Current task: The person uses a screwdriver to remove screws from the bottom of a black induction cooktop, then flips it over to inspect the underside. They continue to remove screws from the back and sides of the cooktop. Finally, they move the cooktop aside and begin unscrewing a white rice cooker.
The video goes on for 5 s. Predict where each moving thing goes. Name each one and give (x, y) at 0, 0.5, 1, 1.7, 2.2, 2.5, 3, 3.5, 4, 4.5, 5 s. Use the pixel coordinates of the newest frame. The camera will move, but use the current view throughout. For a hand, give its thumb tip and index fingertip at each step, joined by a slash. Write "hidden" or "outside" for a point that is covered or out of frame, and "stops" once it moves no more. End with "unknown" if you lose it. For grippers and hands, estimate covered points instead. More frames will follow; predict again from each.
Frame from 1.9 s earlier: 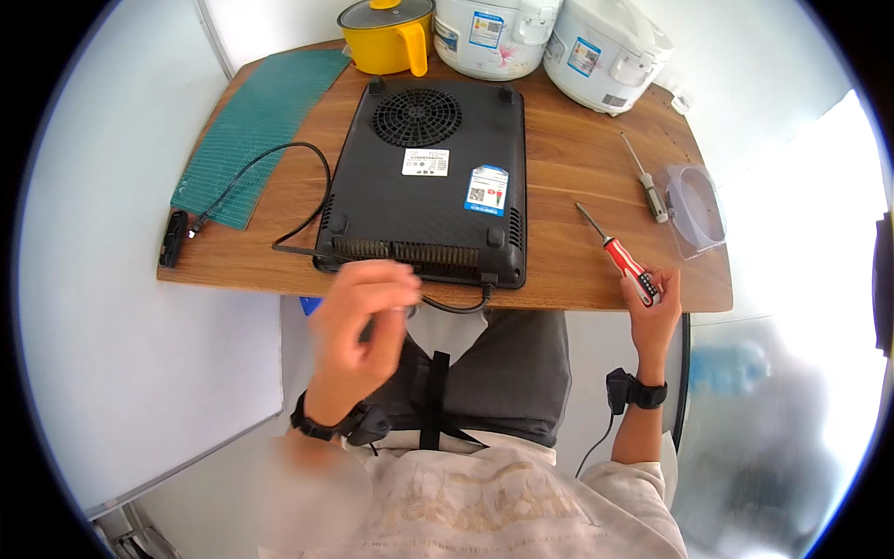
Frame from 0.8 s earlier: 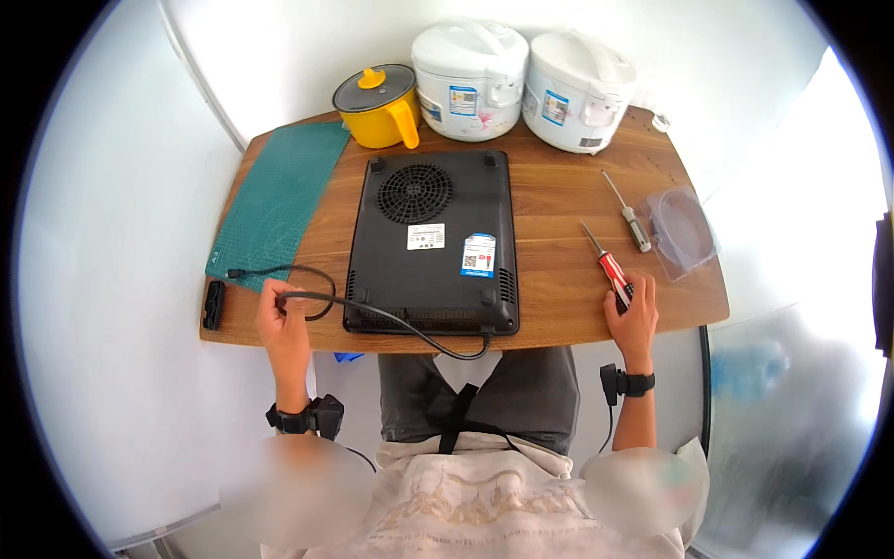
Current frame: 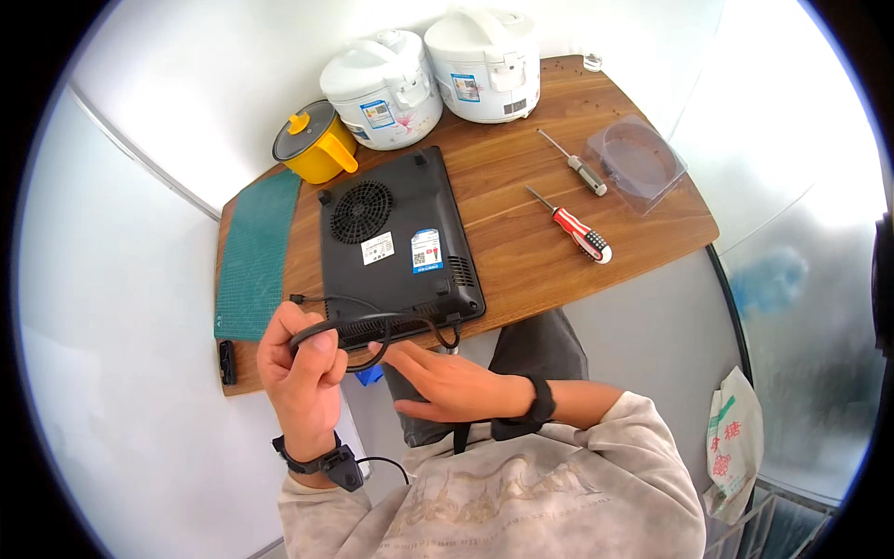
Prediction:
black induction cooktop: (395, 245) (395, 245) (395, 245) (395, 245) (395, 245) (395, 245) (395, 245) (284, 306) (290, 303) (294, 338) (228, 372)
black power cord: (349, 321) (349, 324) (321, 318) (304, 298) (310, 364) (306, 381) (298, 387) (298, 291) (311, 308) (317, 340) (263, 367)
left hand: (323, 326)/(302, 350) (276, 349)/(297, 385) (238, 352)/(259, 388) (271, 326)/(280, 344) (269, 350)/(270, 357) (268, 376)/(278, 379) (246, 369)/(243, 362) (255, 326)/(235, 301) (263, 324)/(249, 315) (266, 357)/(263, 348) (211, 389)/(202, 380)
right hand: (406, 407)/(378, 345) (371, 410)/(372, 383) (382, 442)/(346, 368) (351, 388)/(333, 345) (315, 361)/(301, 341) (302, 371)/(297, 358) (277, 368)/(283, 360) (311, 350)/(309, 322) (326, 322)/(345, 286) (334, 355)/(350, 319) (263, 384)/(269, 352)

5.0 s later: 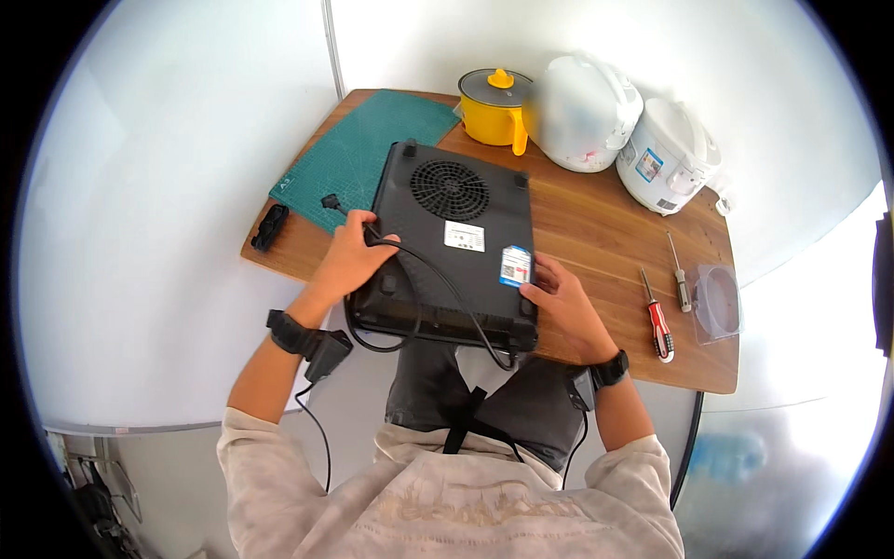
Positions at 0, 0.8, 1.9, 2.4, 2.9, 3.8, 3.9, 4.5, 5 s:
black induction cooktop: (451, 240) (349, 115) (354, 105) (338, 112) (363, 115) stops
black power cord: (408, 257) (342, 162) (335, 136) (303, 137) stops
white rice cooker: (668, 157) (668, 157) (668, 157) (668, 157) (668, 157) (668, 157) (668, 157) (668, 157) (773, 174)
left hand: (392, 242)/(369, 220) (319, 112)/(307, 119) (340, 98)/(322, 99) (282, 133)/(284, 126) (457, 235)/(456, 226) (610, 98)/(596, 105) (619, 103)/(607, 109) (735, 163)/(731, 156) (790, 160)/(781, 149)
right hand: (522, 286)/(527, 256) (374, 118)/(395, 110) (359, 111)/(379, 101) (363, 140)/(373, 128) (528, 237)/(523, 211) (671, 252)/(675, 228) (684, 254)/(687, 231) (709, 270)/(713, 249) (741, 275)/(743, 255)

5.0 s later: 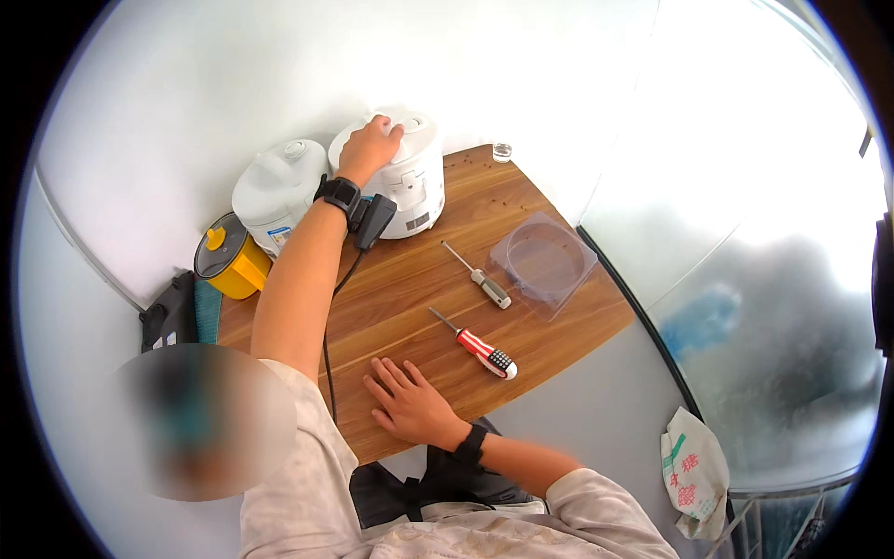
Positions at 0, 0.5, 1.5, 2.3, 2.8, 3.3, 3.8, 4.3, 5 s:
white rice cooker: (393, 175) (428, 171) (342, 388) (242, 477) (246, 475) (262, 466) (298, 443) (304, 436) (288, 434)
gray-handled screwdriver: (478, 277) (478, 277) (478, 277) (478, 277) (478, 277) (396, 398) (360, 478) (362, 469) (356, 469)
left hand: (400, 127)/(389, 121) (440, 140)/(435, 141) (346, 368)/(347, 359) (243, 481)/(240, 463) (245, 472)/(238, 452) (260, 460)/(252, 438) (298, 434)/(283, 417) (300, 423)/(287, 404) (286, 423)/(274, 400)
right hand: (376, 410)/(371, 376) (417, 429)/(410, 393) (494, 475)/(497, 457) (436, 460)/(434, 446) (401, 417)/(408, 398) (401, 408)/(404, 392) (361, 485)/(363, 484) (358, 474)/(360, 467) (353, 474)/(353, 461)

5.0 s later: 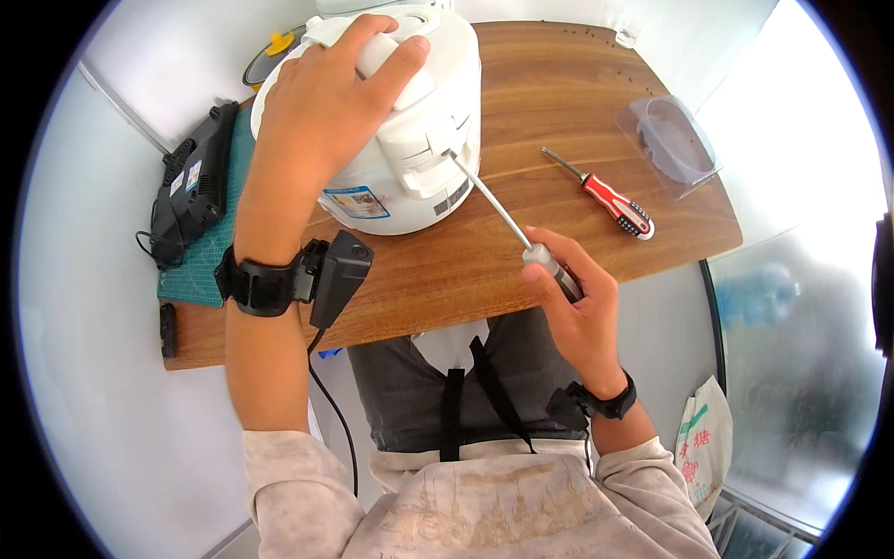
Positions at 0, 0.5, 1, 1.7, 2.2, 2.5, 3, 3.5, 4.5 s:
white rice cooker: (384, 126) (368, 100) (355, 85) (358, 52) (313, 9) outside outside outside outside
gray-handled screwdriver: (536, 254) (552, 247) (549, 250) (633, 170) (763, 111) (767, 317) (693, 410) (662, 372) (706, 397)
left hand: (419, 49)/(388, 37) (410, 15)/(374, 11) (400, 1)/outside outside outside outside unknown
right hand: (523, 270)/(531, 235) (539, 268)/(549, 215) (537, 267)/(545, 209) (641, 193)/(614, 144) (790, 182)/(758, 66) (744, 356)/(773, 269) (721, 405)/(662, 360) (685, 372)/(624, 326) (723, 417)/(639, 325)

